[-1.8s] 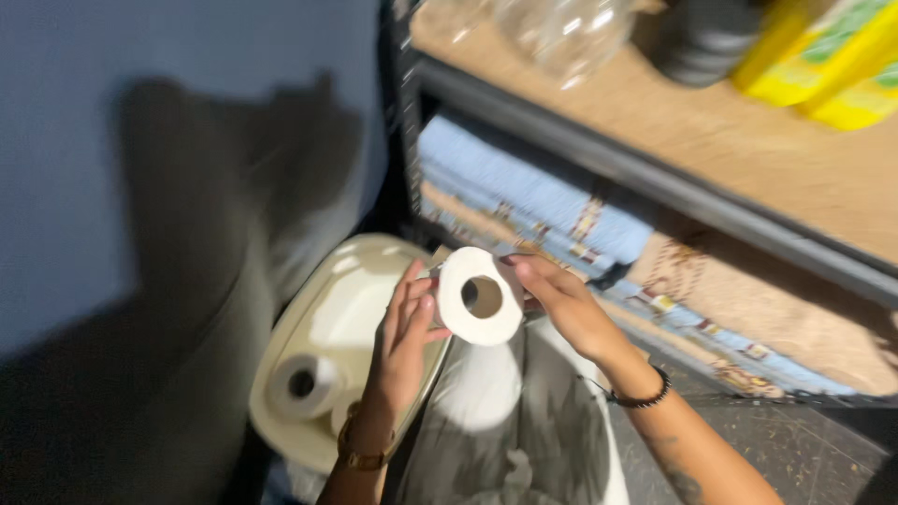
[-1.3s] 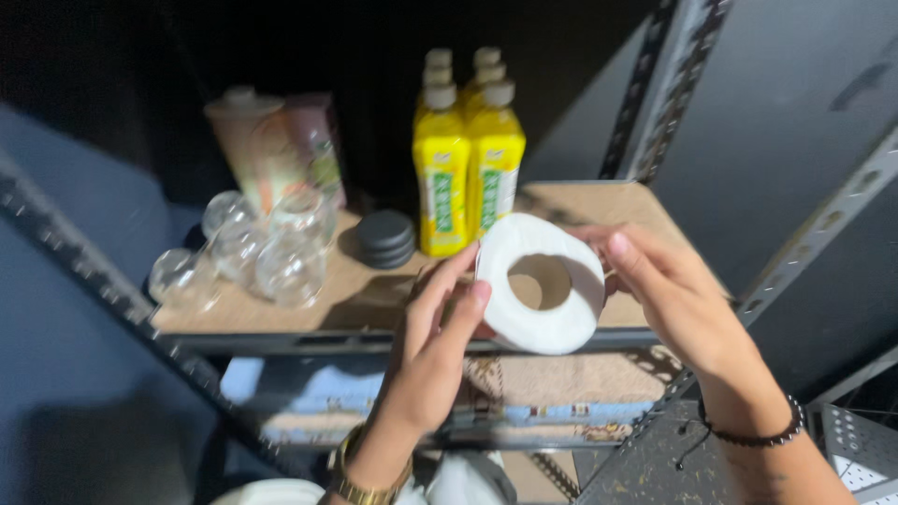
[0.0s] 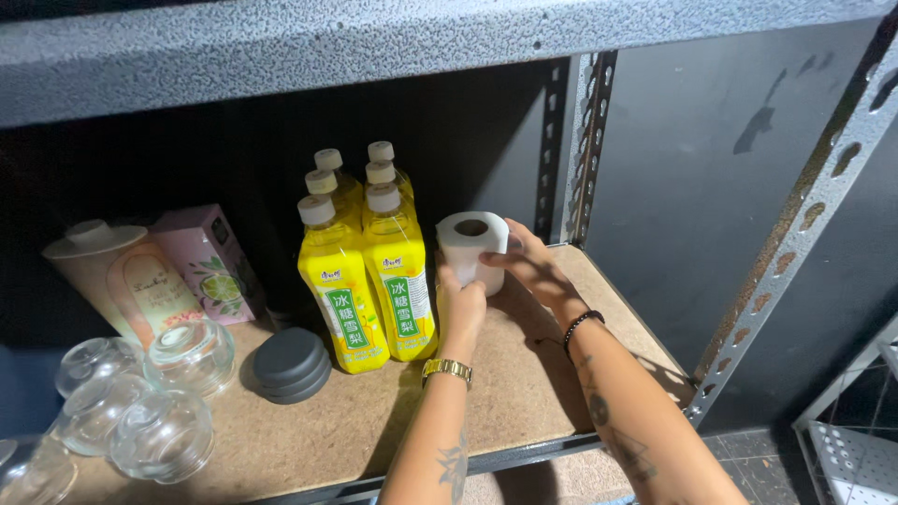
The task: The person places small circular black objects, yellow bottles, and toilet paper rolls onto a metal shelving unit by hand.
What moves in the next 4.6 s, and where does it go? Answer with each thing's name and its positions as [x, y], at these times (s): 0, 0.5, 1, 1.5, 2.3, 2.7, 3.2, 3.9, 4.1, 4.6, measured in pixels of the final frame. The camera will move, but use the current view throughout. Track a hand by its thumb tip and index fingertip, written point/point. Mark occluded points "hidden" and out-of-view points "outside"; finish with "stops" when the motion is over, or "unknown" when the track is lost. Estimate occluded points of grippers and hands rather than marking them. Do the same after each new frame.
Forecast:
white toilet paper roll: outside outside outside outside outside outside outside [375, 427] [488, 327] [567, 220]
left hand: [477, 280]/[444, 253] [473, 286]/[447, 259] [508, 335]/[464, 288] outside outside outside outside outside [435, 447]/[417, 373] [570, 211]/[545, 218]
right hand: [467, 257]/[491, 217] [457, 256]/[474, 220] [500, 250]/[504, 233] outside outside outside outside [451, 418]/[406, 394] [580, 317]/[530, 303] [630, 187]/[608, 194]

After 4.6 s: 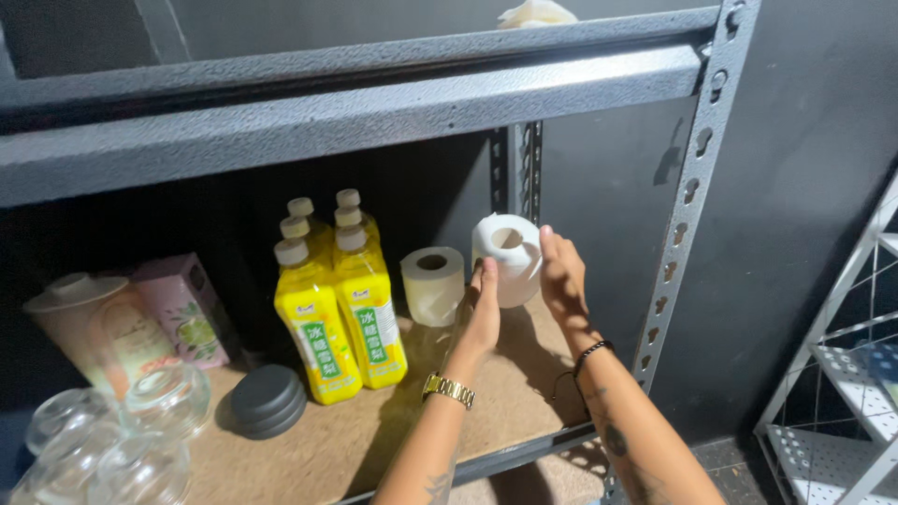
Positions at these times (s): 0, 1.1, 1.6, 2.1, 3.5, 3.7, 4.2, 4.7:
left hand: [494, 252]/[482, 258] [486, 263]/[480, 282] [488, 402]/[490, 377] outside outside outside outside outside
right hand: [552, 228]/[538, 233] [544, 247]/[531, 268] [529, 257]/[518, 263] outside outside outside outside [305, 479]/[275, 467]

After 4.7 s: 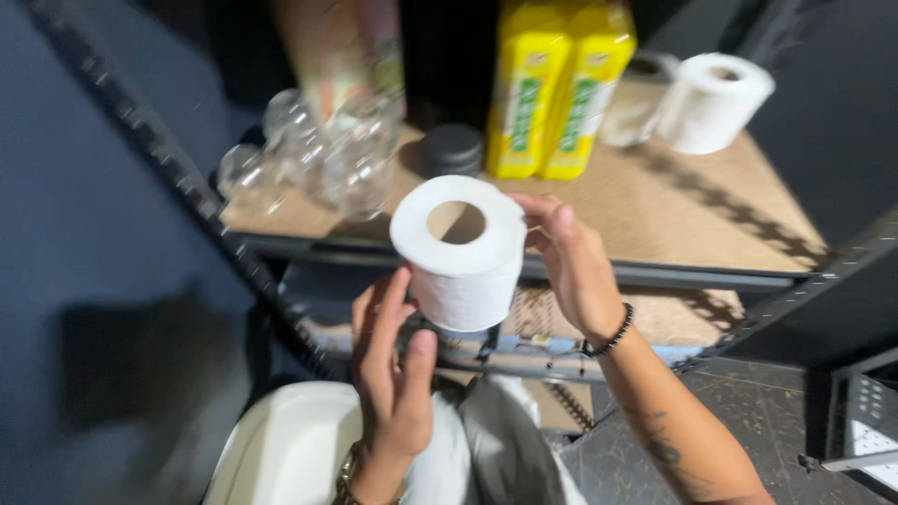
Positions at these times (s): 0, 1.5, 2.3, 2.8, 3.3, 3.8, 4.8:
white toilet paper roll: [459, 252] [649, 141] [662, 132] stops
white toilet paper roll: outside outside outside outside outside outside [358, 417]
left hand: [418, 338]/[403, 277] [693, 131]/[638, 119] [626, 240]/[600, 264] [254, 473]/[277, 497] outside outside [304, 444]/[320, 433]
right hand: [560, 212]/[508, 202] [757, 94]/[717, 122] [809, 116]/[752, 139] [409, 355]/[406, 370] outside outside [382, 389]/[369, 389]

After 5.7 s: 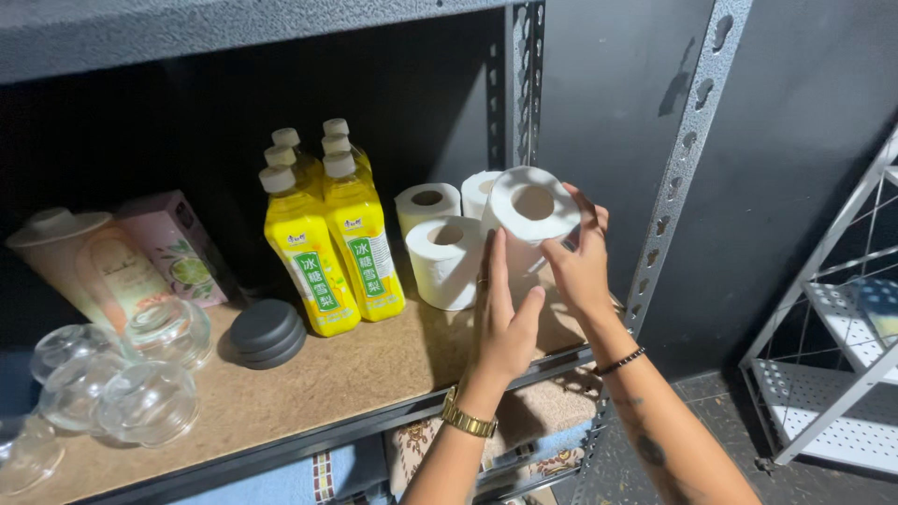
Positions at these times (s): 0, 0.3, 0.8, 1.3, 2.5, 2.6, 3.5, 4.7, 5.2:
white toilet paper roll: [530, 222] [543, 224] [519, 240] [518, 238] [510, 239] stops
left hand: [537, 292]/[499, 231] [544, 294]/[515, 230] [548, 299]/[504, 252] [523, 292]/[494, 262] [470, 318]/[439, 288] [469, 318]/[439, 289] [470, 320]/[439, 291] [466, 325]/[428, 278] [470, 321]/[438, 291]
right hand: [551, 251]/[567, 187] [564, 253]/[580, 199] [539, 261]/[554, 225] [539, 258]/[552, 230] [482, 294]/[483, 270] [481, 294]/[481, 271] [483, 298]/[480, 275] [482, 298]/[480, 268] [480, 297]/[479, 280]

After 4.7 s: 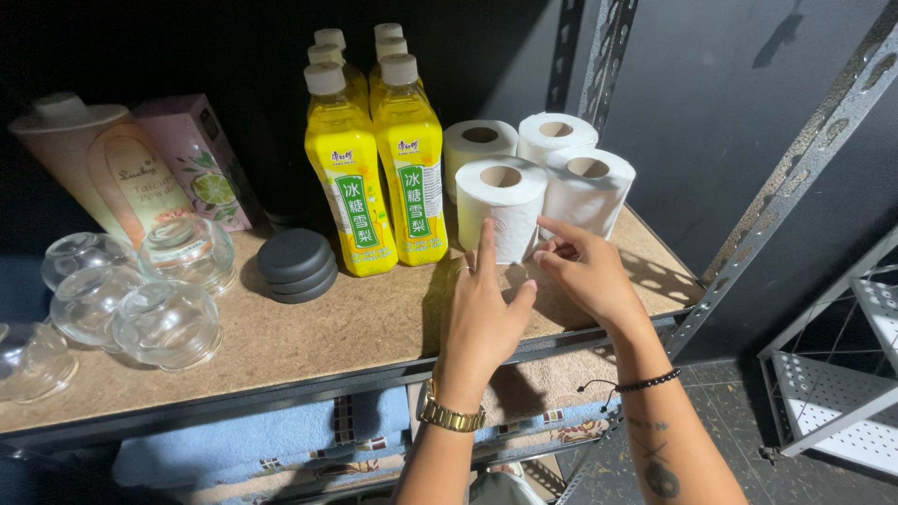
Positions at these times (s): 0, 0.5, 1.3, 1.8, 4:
left hand: [529, 286]/[485, 229] [533, 282]/[494, 244] [500, 475]/[507, 453] outside outside
right hand: [540, 258]/[538, 224] [537, 257]/[536, 238] [609, 328]/[600, 314] outside outside

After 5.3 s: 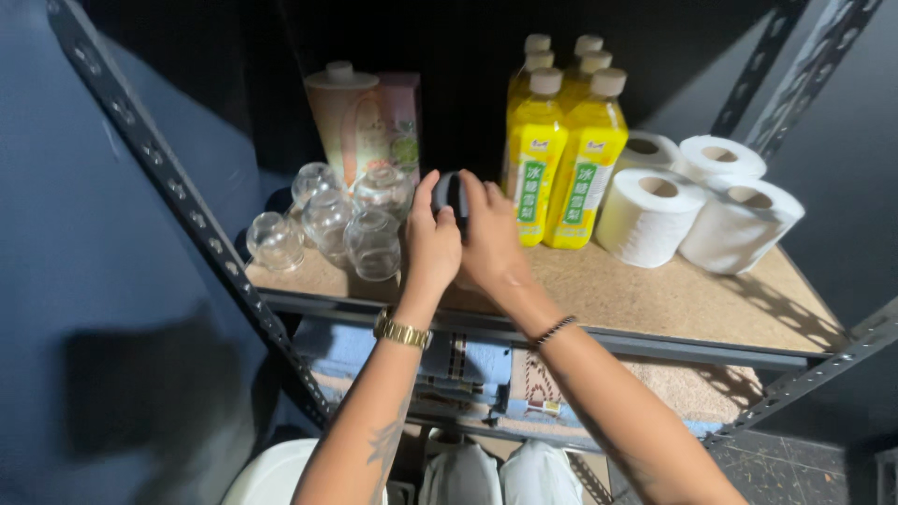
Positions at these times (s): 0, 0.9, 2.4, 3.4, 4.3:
round black disc: [449, 199] outside [297, 495] hidden hidden
round black disc: [454, 232] [454, 232] [454, 232] [461, 211] [463, 212]
left hand: [442, 211]/[433, 171] outside outside [453, 199]/[435, 193] [448, 221]/[433, 205]
right hand: [446, 219]/[462, 171] outside [316, 494]/[308, 487] [459, 241]/[456, 214] [463, 230]/[472, 229]

